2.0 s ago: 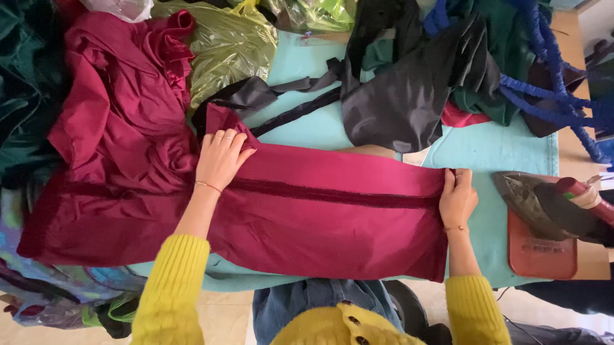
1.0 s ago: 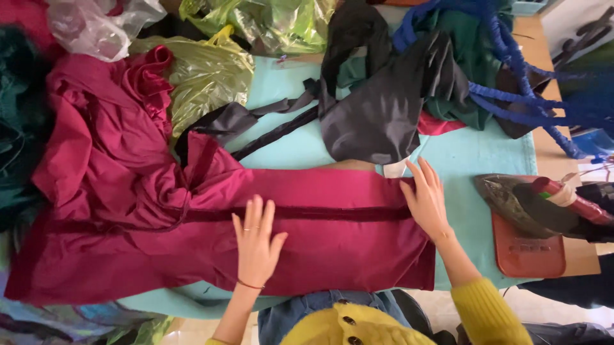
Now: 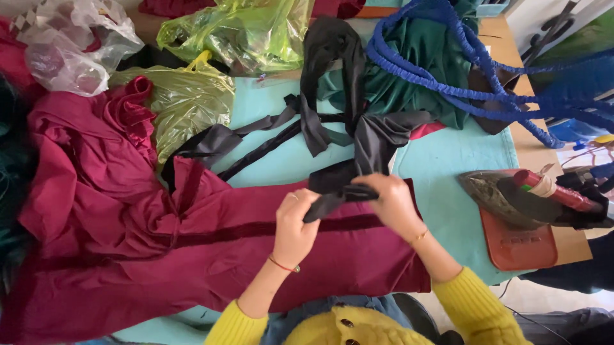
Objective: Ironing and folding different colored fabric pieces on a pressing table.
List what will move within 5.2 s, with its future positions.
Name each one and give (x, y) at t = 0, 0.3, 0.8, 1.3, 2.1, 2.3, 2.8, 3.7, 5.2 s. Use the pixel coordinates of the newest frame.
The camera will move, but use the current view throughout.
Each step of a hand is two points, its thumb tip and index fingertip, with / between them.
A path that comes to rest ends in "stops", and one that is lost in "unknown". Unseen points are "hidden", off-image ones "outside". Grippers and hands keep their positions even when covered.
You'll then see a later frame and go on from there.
black pressing cloth: (365, 163) (338, 168) (342, 224) (344, 238) (289, 299) (289, 299) (289, 299) (289, 299) (392, 182)
steam iron with red handle: (528, 198) (528, 198) (528, 198) (528, 198) (467, 215) (364, 221) (296, 228) (299, 232) (531, 226)
left hand: (316, 206)/(325, 202) (261, 171)/(271, 158) (264, 281)/(265, 278) (307, 256)/(294, 227) (271, 251)/(249, 232) (267, 252)/(247, 231) (231, 257)/(224, 240) (226, 261)/(227, 243) (346, 105)/(349, 106)
right hand: (363, 197)/(352, 181) (420, 158)/(406, 138) (408, 279)/(397, 260) (387, 251)/(380, 225) (466, 200)/(474, 180) (368, 210)/(367, 200) (265, 234)/(281, 208) (259, 241)/(276, 217) (537, 200)/(548, 181)

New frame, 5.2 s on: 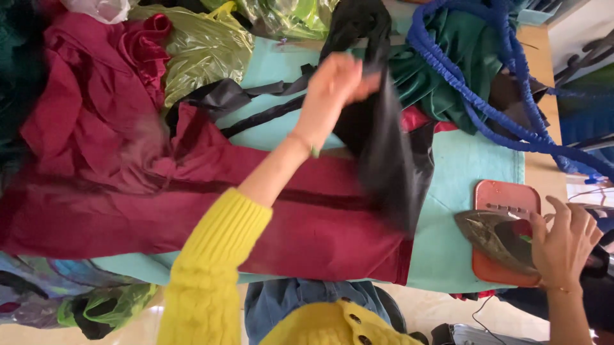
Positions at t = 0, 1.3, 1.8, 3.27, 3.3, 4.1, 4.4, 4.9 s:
crimson velvet trousers: (178, 177) (189, 177) (186, 178) (190, 179) (186, 179) (193, 163) (199, 179) (174, 169)
black pressing cloth: (389, 149) (376, 110) stops
left hand: (360, 69)/(363, 73) (273, 163)/(266, 161) (298, 183)/(291, 173) (280, 221)/(281, 183) (273, 213)/(273, 178) (184, 203)/(185, 190) (165, 201)/(169, 206) (204, 229)/(204, 221)
right hand: (535, 216)/(551, 199) (452, 199)/(451, 202) (443, 219)/(425, 204) (418, 263)/(406, 257) (421, 264)/(409, 257) (458, 257)/(444, 244) (480, 249)/(465, 233) (489, 235)/(474, 217)

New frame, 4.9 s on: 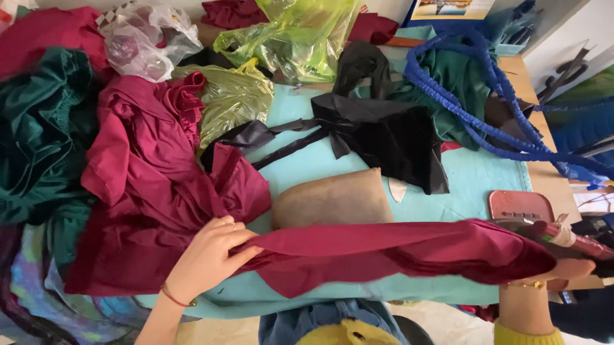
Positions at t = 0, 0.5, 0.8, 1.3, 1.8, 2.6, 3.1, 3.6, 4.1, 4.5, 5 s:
crimson velvet trousers: (216, 201) (228, 201) (207, 218) (212, 195) (234, 207) (231, 198) (229, 203) (231, 203) (227, 203) (218, 209) (215, 217)
left hand: (261, 248)/(258, 242) (235, 232)/(236, 220) (204, 299)/(208, 290) (238, 205)/(232, 207) (231, 193)/(222, 186) (364, 237)/(368, 207) (371, 246)/(372, 208) (380, 251)/(377, 215) (377, 246)/(373, 214) (273, 206)/(266, 190) (266, 215)/(255, 199)
right hand: (514, 240)/(495, 225) (495, 226)/(505, 246) (524, 289)/(532, 281) (404, 191)/(405, 201) (393, 183)/(396, 185) (413, 257)/(412, 271) (402, 258)/(403, 260) (403, 229)/(402, 230) (401, 219)/(401, 224) (393, 201)/(394, 205) (397, 197)/(397, 195)

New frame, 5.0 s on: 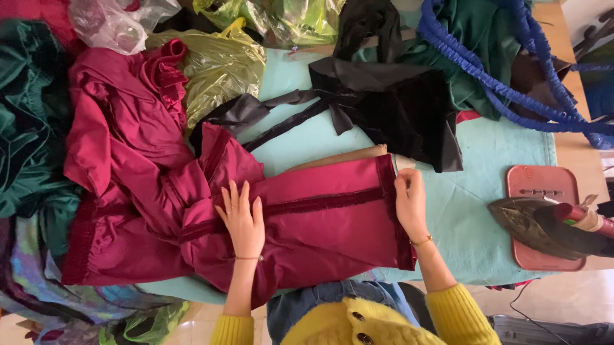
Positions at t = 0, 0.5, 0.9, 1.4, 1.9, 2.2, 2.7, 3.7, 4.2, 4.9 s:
black pressing cloth: (393, 107) (393, 107) (393, 107) (393, 107) (391, 106) (375, 109) (379, 130) (328, 197) stops
steam iron with red handle: (556, 227) (556, 227) (556, 227) (556, 227) (556, 227) (556, 227) (556, 227) (556, 227) (556, 227) (523, 235)
left hand: (259, 199)/(246, 183) (307, 200)/(304, 178) (299, 203)/(290, 179) (326, 228)/(319, 201) (298, 213)/(287, 191) (350, 163)/(334, 120) (343, 122)/(333, 109) (339, 249)/(336, 227) (331, 232)/(316, 202) (308, 223)/(289, 197)
right hand: (400, 177)/(400, 175) (393, 174)/(398, 181) (395, 176)/(399, 175) (407, 166)/(410, 139) (446, 103)/(448, 106) (407, 110)/(400, 101) (427, 118)/(427, 98) (396, 218)/(394, 187) (421, 223)/(426, 192) (524, 227)/(546, 227)

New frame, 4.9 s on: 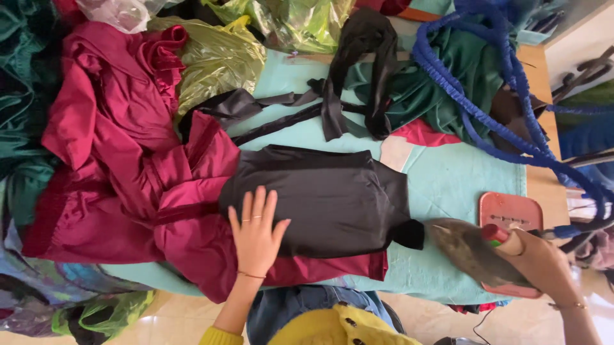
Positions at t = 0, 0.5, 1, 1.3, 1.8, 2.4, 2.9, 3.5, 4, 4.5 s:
black pressing cloth: (317, 201) (317, 201) (317, 201) (317, 201) (317, 201) (317, 201) (317, 201) (320, 197) (350, 142) (389, 87)
steam iron with red handle: (489, 254) (352, 216) (345, 216) (404, 223) (312, 209) (426, 219) (520, 255) (528, 255) stops
left hand: (288, 220)/(273, 193) (261, 216)/(251, 193) (252, 215)/(248, 193) (253, 215)/(248, 194) (243, 213)/(248, 194) (249, 212)/(248, 193) (336, 234)/(328, 203) (341, 243)/(341, 246) (317, 238)/(319, 223) (311, 233)/(305, 208)
right hand: (492, 249)/(511, 251) (343, 218)/(359, 192) (336, 220)/(351, 192) (401, 224)/(420, 210) (295, 213)/(314, 191) (426, 217)/(445, 203) (522, 241)/(541, 235) (401, 260)/(403, 233) (427, 113)/(418, 102) (342, 187)/(344, 163)

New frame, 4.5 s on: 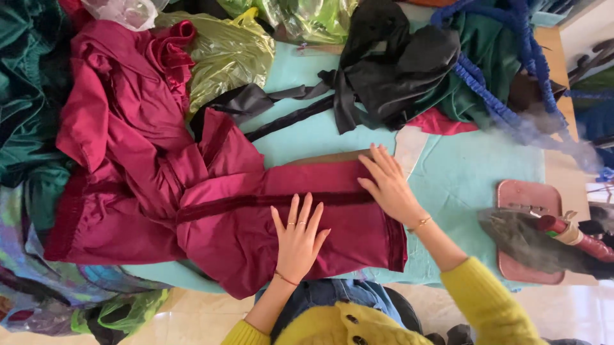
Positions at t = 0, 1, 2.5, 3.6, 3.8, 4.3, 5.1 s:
crimson velvet trousers: (197, 192) (242, 197) (214, 208) (237, 188) (241, 190) (233, 186) (230, 178)
left hand: (330, 228)/(324, 203) (230, 190)/(232, 177) (224, 251)/(202, 244) (314, 177)/(307, 154) (319, 212)/(317, 179) (292, 205)/(281, 181) (321, 174)/(317, 156)
right hand: (359, 180)/(360, 156) (446, 200)/(448, 194) (437, 240)/(445, 242) (419, 203)/(423, 182) (380, 227)/(382, 199) (401, 209)/(405, 181) (404, 87)/(402, 81)

